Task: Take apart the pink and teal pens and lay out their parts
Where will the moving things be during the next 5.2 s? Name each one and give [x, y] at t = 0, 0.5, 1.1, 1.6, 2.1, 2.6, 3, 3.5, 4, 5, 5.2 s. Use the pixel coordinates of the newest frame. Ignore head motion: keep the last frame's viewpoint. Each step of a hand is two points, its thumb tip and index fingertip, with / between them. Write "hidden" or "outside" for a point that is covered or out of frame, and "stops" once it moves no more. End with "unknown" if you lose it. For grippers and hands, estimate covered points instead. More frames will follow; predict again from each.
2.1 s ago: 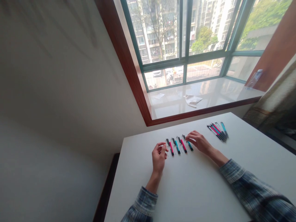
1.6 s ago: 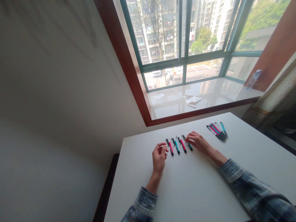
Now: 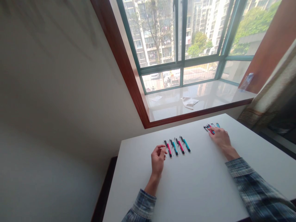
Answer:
white pen barrel with black end: [208, 131] [203, 134] [169, 159] [169, 154] [174, 155] [174, 155] [172, 155] [171, 152] stops
black rubber pen grip: [205, 128] [200, 131] [171, 147] [174, 148] [179, 152] [179, 151] [177, 149] [173, 148] stops
small metal pen tip: hidden [197, 130] [188, 137] [177, 145] [178, 146] [179, 146] [179, 147] [182, 137] [190, 142] [185, 135] [185, 135]
left hand: [166, 147]/[166, 147] [166, 147]/[166, 147] [170, 148]/[174, 152] [174, 152]/[174, 150] [179, 156]/[179, 154] [179, 154]/[179, 153] [175, 151]/[177, 151] [171, 149]/[175, 152] stops
right hand: [210, 132]/[208, 130] [205, 133]/[202, 130] [174, 161]/[167, 163] [182, 143]/[188, 150] [178, 145]/[187, 154] [179, 145]/[186, 153] [179, 146]/[182, 150] [184, 139]/[182, 138] [190, 143]/[189, 144] [186, 135]/[184, 135] [186, 135]/[184, 135]

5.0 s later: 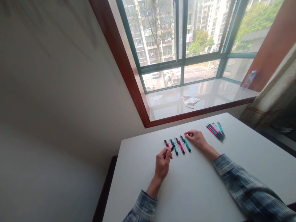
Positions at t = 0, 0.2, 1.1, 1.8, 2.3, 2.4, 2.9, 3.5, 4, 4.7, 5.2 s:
black rubber pen grip: [173, 148] [173, 148] [172, 147] [171, 145] [179, 151] [180, 151] [176, 149] [177, 147] [177, 148] [178, 147] [184, 140]
left hand: [171, 149]/[174, 152] [172, 150]/[174, 152] [172, 151]/[171, 148] [171, 150]/[171, 148] [178, 155]/[176, 155] [178, 155]/[176, 155] [174, 151]/[174, 152] stops
right hand: [186, 135]/[184, 134] [186, 135]/[184, 134] [186, 135]/[184, 134] [180, 140]/[181, 141] [177, 144]/[187, 151] [178, 144]/[188, 151] [177, 146]/[177, 147] [178, 148]/[175, 139] [178, 147]/[176, 139] [179, 147]/[177, 136] [187, 138]/[186, 129]

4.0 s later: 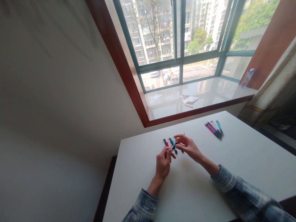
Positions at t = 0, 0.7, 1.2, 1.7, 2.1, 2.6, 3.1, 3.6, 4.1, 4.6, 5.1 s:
white pen barrel with black end: [171, 151] [172, 151] [172, 150] [171, 153] [168, 148] [162, 151] [162, 150] [163, 148] [164, 148] [163, 150] [172, 150]
black rubber pen grip: [174, 147] [176, 146] [181, 139] [180, 140] [190, 136] [190, 141] [189, 141] [185, 136] stops
thin white ink refill: hidden hidden [177, 144] [176, 146] [168, 142] [161, 140] [161, 141] [161, 141] [162, 141] [162, 142] [175, 146]
left hand: [172, 149]/[174, 153] [172, 149]/[174, 154] [173, 151]/[174, 153] [174, 152]/[176, 150] [168, 148]/[169, 148] [164, 148]/[165, 148] [164, 150]/[166, 151] [165, 149]/[167, 148] [165, 149]/[168, 149] [164, 147]/[167, 151] [171, 152]/[174, 158]
right hand: [176, 146]/[174, 137] [177, 146]/[175, 135] [184, 136]/[184, 128] [183, 139]/[182, 131] [190, 132]/[190, 131] [192, 145]/[188, 136] [192, 144]/[186, 134] [189, 140]/[186, 125] [189, 140]/[186, 125] [189, 138]/[187, 126] [178, 151]/[175, 145]

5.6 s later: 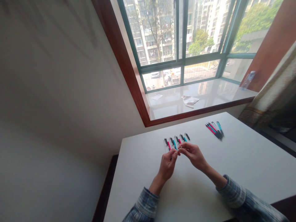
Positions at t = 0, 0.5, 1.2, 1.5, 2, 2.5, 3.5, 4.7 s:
thin white ink refill: [178, 150] [182, 147] [178, 146] [179, 148] [181, 147] [179, 150] [198, 148] [195, 149]
right hand: [180, 150]/[179, 151] [188, 140]/[187, 142] [182, 145]/[181, 146] [178, 151]/[177, 152] [184, 143]/[183, 145] [179, 150]/[179, 153] [204, 151]/[203, 152] [203, 156]/[200, 158]

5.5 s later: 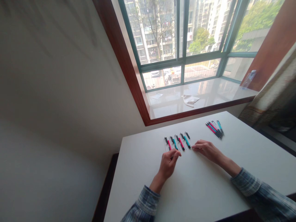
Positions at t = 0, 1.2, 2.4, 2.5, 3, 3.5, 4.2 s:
left hand: [179, 152]/[181, 158] [180, 152]/[181, 158] [179, 150]/[180, 157] [179, 150]/[180, 157] [178, 150]/[180, 156] [176, 149]/[180, 153] [171, 144]/[169, 143]
right hand: [194, 149]/[191, 150] [193, 147]/[190, 147] [187, 131]/[186, 132] [187, 132]/[186, 133] [187, 132]/[186, 133] [187, 132]/[186, 133] [180, 150]/[178, 145]

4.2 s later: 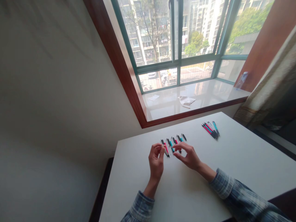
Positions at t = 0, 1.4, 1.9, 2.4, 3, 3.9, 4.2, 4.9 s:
white pen barrel with black end: [165, 150] [176, 143] [193, 139] [191, 142] [189, 143] stops
left hand: [165, 148]/[163, 147] [169, 150]/[169, 149] [167, 149]/[167, 150] [167, 149]/[167, 150] [167, 149]/[168, 151] [167, 149]/[168, 152] [167, 149]/[168, 152] [170, 150]/[169, 149]
right hand: [174, 153]/[172, 148] [181, 143]/[181, 141] [194, 140]/[197, 140] [193, 142]/[194, 142] [191, 145]/[188, 145] [189, 145]/[187, 145] [190, 143]/[187, 141] [186, 141]/[183, 142]

